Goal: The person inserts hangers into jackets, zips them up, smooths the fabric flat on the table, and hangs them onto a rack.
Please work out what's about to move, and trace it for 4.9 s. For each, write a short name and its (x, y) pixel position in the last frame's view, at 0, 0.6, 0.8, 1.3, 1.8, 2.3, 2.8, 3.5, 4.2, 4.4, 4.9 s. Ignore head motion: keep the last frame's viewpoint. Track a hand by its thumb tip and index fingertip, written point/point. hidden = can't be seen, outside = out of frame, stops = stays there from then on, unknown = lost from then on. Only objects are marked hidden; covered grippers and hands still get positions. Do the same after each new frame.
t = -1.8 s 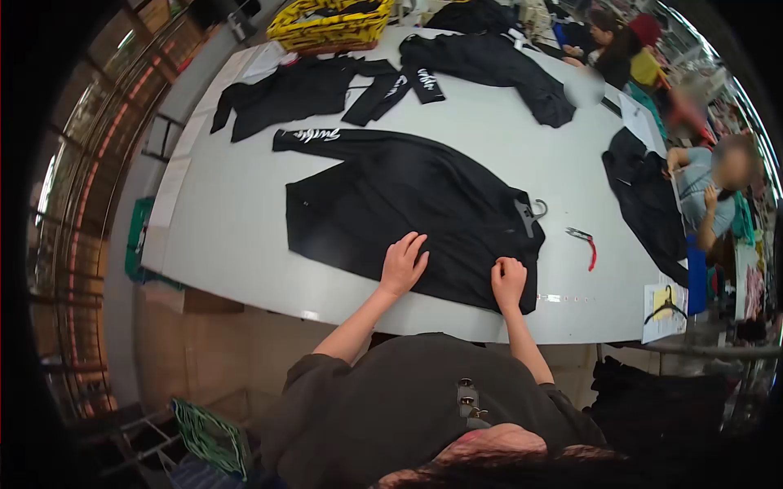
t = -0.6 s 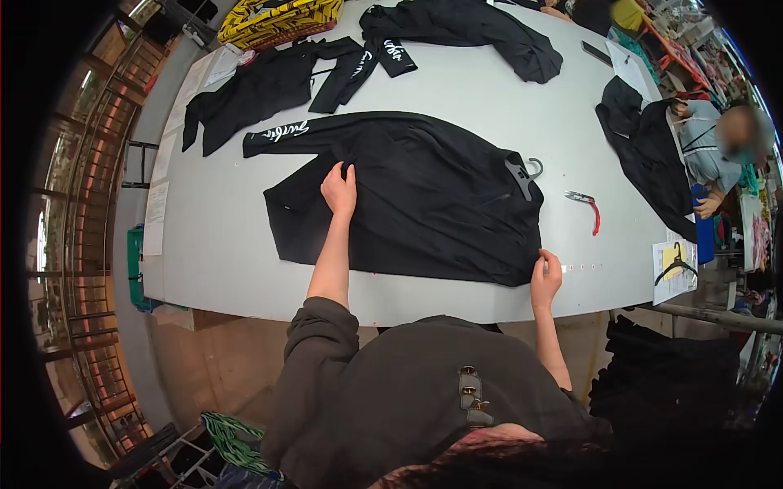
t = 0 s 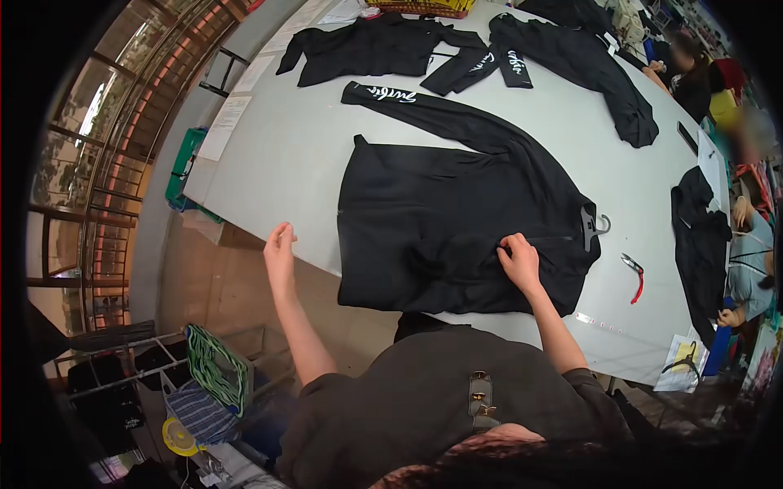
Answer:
black zip jacket with white sleeve lettering, on hanger: (459, 226) (469, 229) (468, 225) (453, 215) (464, 207) (487, 240) (498, 234) (501, 233) (484, 226) (474, 221) (445, 229)
left hand: (290, 227)/(289, 223) (362, 160)/(359, 160) (366, 155)/(359, 156) (348, 157)/(352, 164) (305, 174)/(317, 172) (390, 190)/(378, 176) (372, 172)/(363, 158) (562, 195)/(561, 187) (547, 262)/(555, 251) (569, 280)/(584, 249) (322, 171)/(331, 162)
right hand: (500, 249)/(504, 246) (648, 330)/(649, 329) (644, 305)/(650, 301) (466, 131)/(470, 119) (630, 144)/(622, 148) (584, 280)/(577, 287) (637, 292)/(636, 295) (643, 343)/(639, 343) (644, 351)/(639, 351) (665, 318)/(662, 313) (505, 205)/(512, 185)

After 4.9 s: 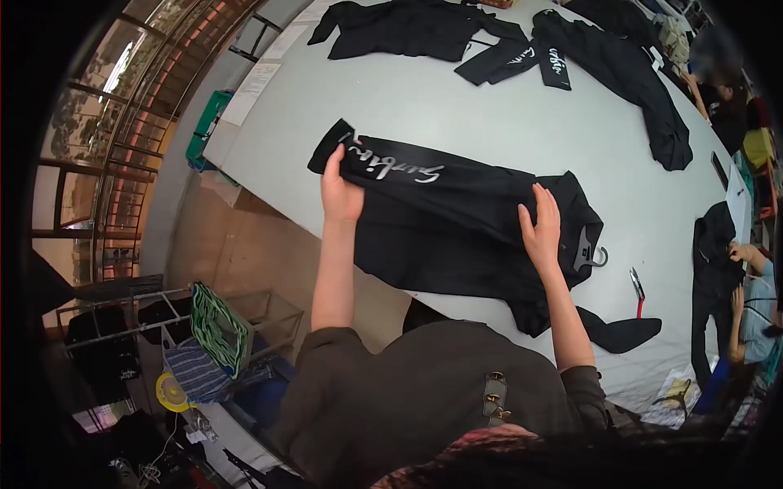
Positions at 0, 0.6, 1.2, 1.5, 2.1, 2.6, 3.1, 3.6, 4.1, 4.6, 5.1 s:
black zip jacket with white sleeve lettering, on hanger: (459, 226) (486, 235) (506, 234) (531, 235) (555, 261) (534, 252) (519, 240) (506, 231) (510, 248) (535, 326) hidden
left hand: (339, 151)/(349, 143) (372, 177)/(366, 181) (456, 279)/(458, 267) (455, 274)/(452, 270) (544, 234)/(557, 245) (605, 252)/(624, 283) (402, 131)/(398, 109) (480, 165)/(475, 150) (422, 196)/(419, 194) (480, 210)/(494, 199) unknown
right hand: (525, 210)/(535, 190) (559, 248)/(572, 228) (522, 272)/(521, 265) (467, 281)/(469, 268) (599, 247)/(585, 241) (623, 270)/(613, 274) (580, 384)/(594, 335) (597, 485)/(602, 461) (629, 271)/(624, 273) (695, 406)/(687, 403) unknown

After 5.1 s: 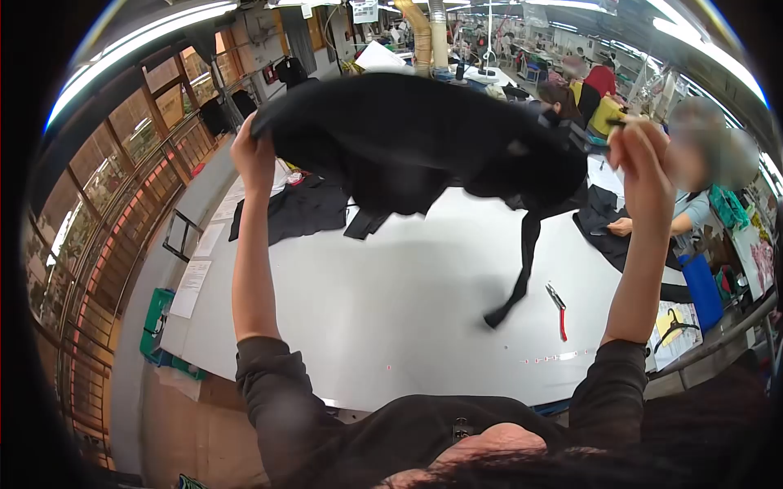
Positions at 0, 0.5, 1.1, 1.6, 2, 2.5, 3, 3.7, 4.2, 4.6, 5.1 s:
black zip jacket with white sleeve lettering, on hanger: (410, 134) (455, 280) (461, 300) (463, 299) (470, 293) (546, 365) (678, 465) (701, 432) (706, 408) hidden hidden
left hand: (267, 128)/(266, 114) (394, 348)/(390, 326) (431, 324)/(421, 337) (434, 332)/(414, 337) (438, 332)/(416, 336) (469, 371)/(468, 366) (461, 357)/(460, 349) (455, 350)/(450, 351) (455, 349)/(449, 352) (439, 350)/(437, 352) (288, 331)/(289, 338)
right hand: (619, 136)/(604, 139) (467, 371)/(467, 370) (550, 314)/(559, 304) (492, 334)/(492, 326) (499, 330)/(503, 317) (613, 438)/(621, 428) unknown

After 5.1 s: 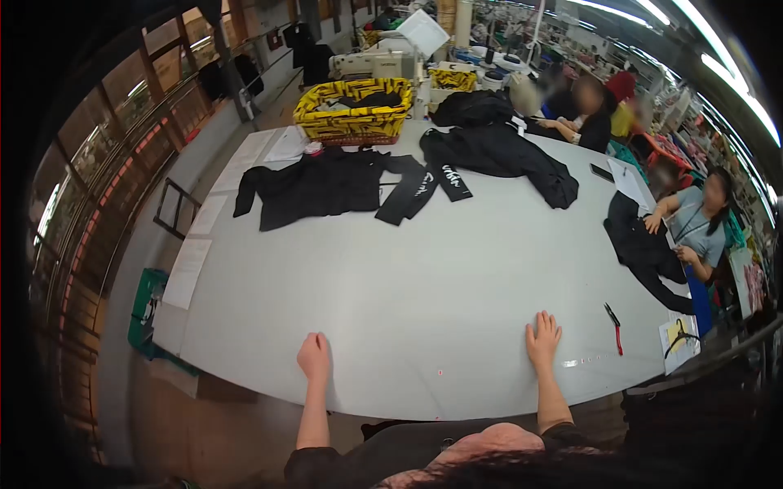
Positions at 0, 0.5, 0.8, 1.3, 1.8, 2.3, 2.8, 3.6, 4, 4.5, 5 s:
black long-sleeved jacket on hanger: (321, 186) (321, 186) (321, 186) (325, 196) (347, 228) (285, 269) (254, 280) (253, 279) (267, 253) (250, 269) (247, 280)
left hand: (321, 335)/(321, 342) (315, 313)/(303, 306) (360, 222)/(347, 202) (374, 211)/(364, 213) (356, 212)/(344, 204) (288, 254)/(273, 247) (301, 267)/(287, 253) (376, 249)/(370, 226) (386, 224)/(377, 219) (255, 220)/(242, 216) (411, 273)/(405, 267)

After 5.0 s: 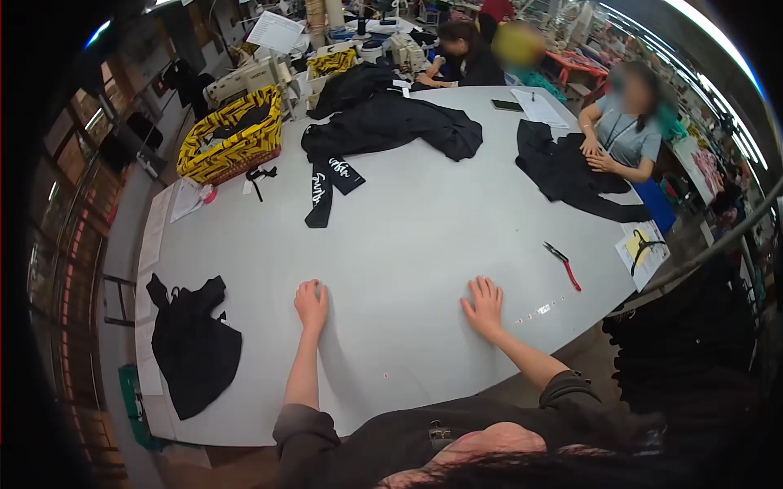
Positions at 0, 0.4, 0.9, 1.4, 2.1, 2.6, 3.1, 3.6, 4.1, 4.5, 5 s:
bunch of black jackets on hangers: (391, 126) (391, 126) (392, 127) (395, 180) (426, 256) (407, 267) (400, 275) (399, 287) (390, 307) (390, 311) (376, 319)
left hand: (321, 289)/(314, 284) (324, 282)/(319, 287) (324, 281)/(317, 286) (326, 280)/(319, 286) (422, 256)/(403, 230) (363, 346)/(371, 350) (354, 314)/(334, 304) (353, 291)/(337, 281) (365, 369)/(350, 368) (374, 380)/(367, 384) (279, 385)/(254, 392)
right hand: (464, 302)/(473, 281) (469, 214)/(467, 187) (434, 145)/(441, 136) (412, 235)/(421, 227) (474, 355)/(475, 342) (510, 303)/(515, 293) (503, 270)/(502, 256) (444, 357)/(432, 345) (421, 274)/(420, 264) (398, 364)/(386, 350) (414, 314)/(409, 288)

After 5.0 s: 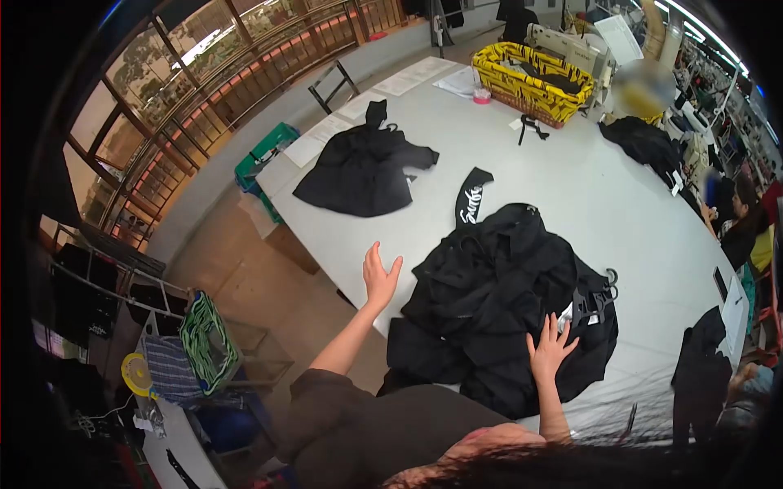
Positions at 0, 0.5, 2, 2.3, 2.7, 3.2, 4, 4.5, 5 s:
black long-sleeved jacket on hanger: (361, 169) (361, 170) (305, 193) (310, 188) (307, 192) (306, 199) (273, 202) (356, 132) (567, 336)
bunch of black jackets on hangers: (502, 306) (450, 215) (450, 215) (450, 215) (450, 215) (450, 215) (429, 201) (401, 192) (401, 192)
black fabric strips with white tag: (411, 178) (411, 178) (353, 211) (413, 170) (473, 220) (517, 138) (448, 210) (499, 172) (617, 445)
left hand: (400, 259)/(378, 241) (401, 155)/(386, 142) (314, 168)/(319, 172) (315, 167)/(317, 172) (313, 169)/(312, 174) (309, 177)/(306, 182) (286, 176)/(288, 179) (363, 148)/(378, 141) (556, 344)/(565, 327)
right hand: (531, 334)/(550, 315) (523, 329)/(539, 309) (345, 199)/(350, 196) (405, 150)/(407, 152) (468, 196)/(474, 202) (520, 128)/(526, 131) (440, 202)/(445, 206) (507, 189)/(502, 186) (610, 434)/(606, 431)

